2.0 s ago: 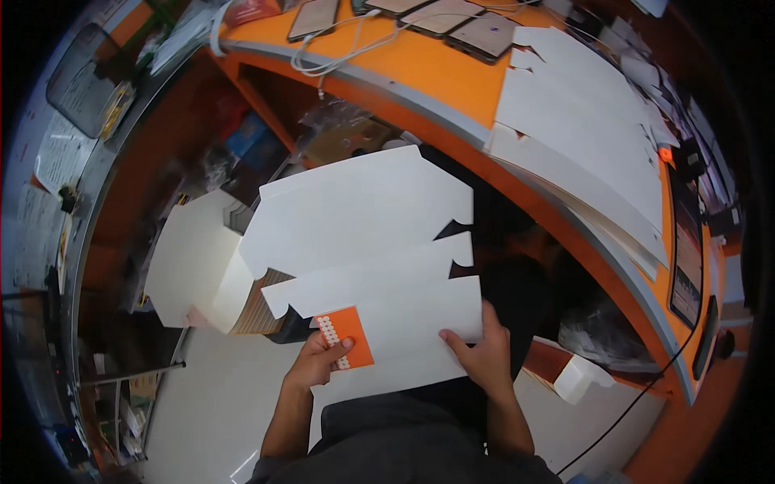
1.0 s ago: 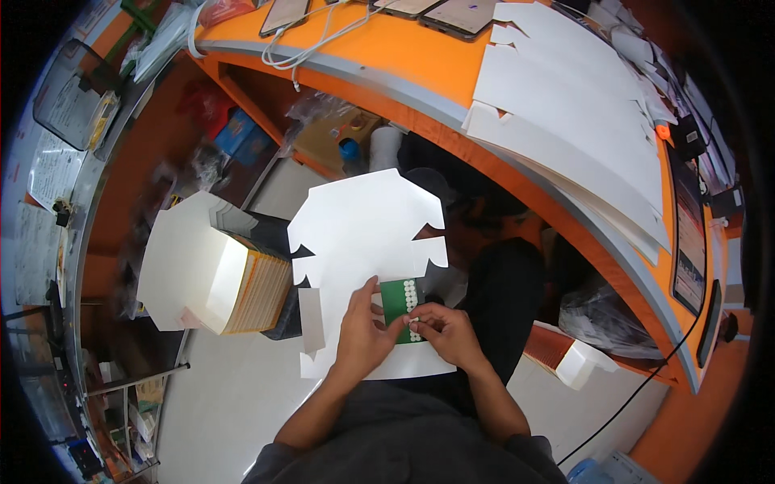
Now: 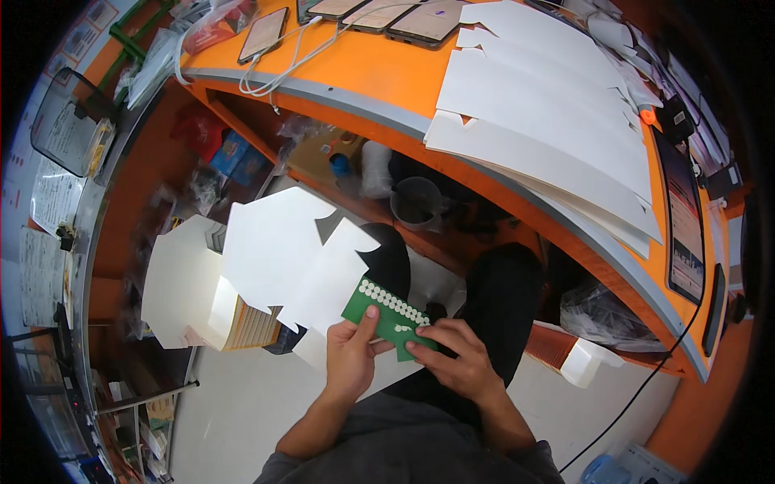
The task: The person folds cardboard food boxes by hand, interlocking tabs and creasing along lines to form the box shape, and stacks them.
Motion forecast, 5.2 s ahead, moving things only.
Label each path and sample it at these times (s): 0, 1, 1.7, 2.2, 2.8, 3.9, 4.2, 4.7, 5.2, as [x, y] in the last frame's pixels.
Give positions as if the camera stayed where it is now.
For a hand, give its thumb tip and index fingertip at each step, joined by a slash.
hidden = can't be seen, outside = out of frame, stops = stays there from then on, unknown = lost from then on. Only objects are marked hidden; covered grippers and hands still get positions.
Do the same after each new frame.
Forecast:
white cardboard food box with green and orange print: [333, 288] [312, 340] [331, 355] [334, 336] [413, 285] [463, 325] [459, 334] [470, 329] [465, 330]
left hand: [369, 308]/[388, 310] [410, 362]/[412, 340] [401, 367]/[399, 331] [402, 365]/[401, 324] [346, 321]/[299, 285] [401, 351]/[413, 323] [407, 349]/[412, 314] [418, 340]/[420, 306] [415, 338]/[425, 306]
right hand: [421, 357]/[411, 346] [374, 364]/[368, 351] [386, 357]/[384, 346] [398, 349]/[406, 322] [461, 330]/[463, 320] [415, 334]/[414, 311] [413, 341]/[410, 319] [453, 327]/[468, 294] [464, 337]/[456, 326]

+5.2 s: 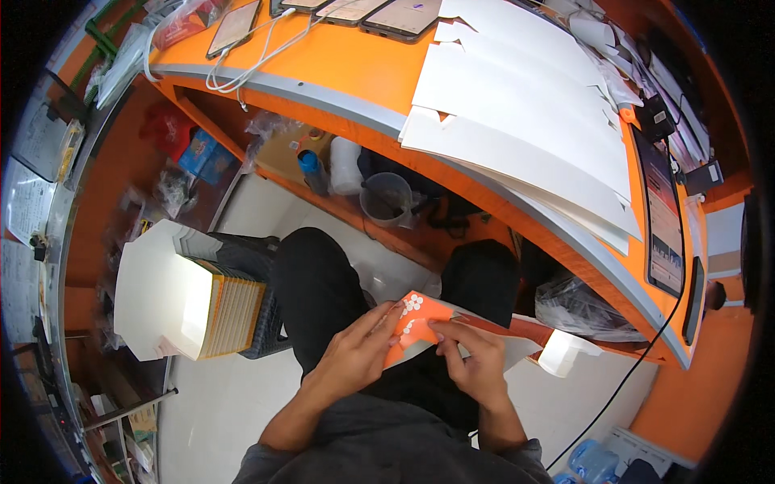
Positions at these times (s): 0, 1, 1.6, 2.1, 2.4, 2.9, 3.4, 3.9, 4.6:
white cardboard food box with green and orange print: [442, 329] [222, 319] [144, 308] [143, 304] [146, 302] [154, 303] [148, 302] [152, 304] [163, 300]
left hand: [392, 338]/[400, 307] [202, 340]/[209, 323] [163, 339]/[177, 348] [210, 306]/[189, 281] [209, 307]/[203, 286] [217, 313]/[219, 288] [180, 283]/[186, 268] [191, 289]/[198, 283] [164, 334]/[152, 325]
right hand: [441, 336]/[433, 325] [296, 323]/[286, 272] [164, 275]/[170, 256] [209, 267]/[185, 264] [211, 273]/[192, 261] [220, 278]/[205, 255] [215, 277]/[209, 261] [209, 268]/[210, 265] [207, 283]/[217, 282]

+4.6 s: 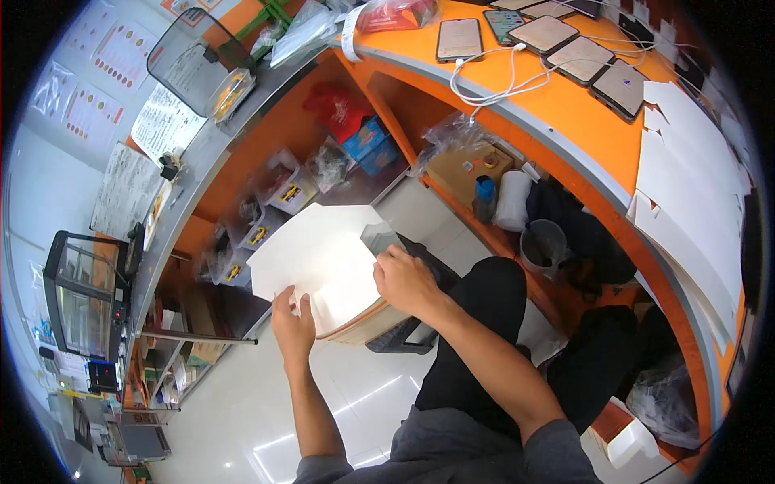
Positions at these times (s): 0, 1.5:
left hand: [304, 296]/[294, 283] [394, 285]/[381, 256]
right hand: [376, 268]/[385, 270] [702, 297]/[708, 273]

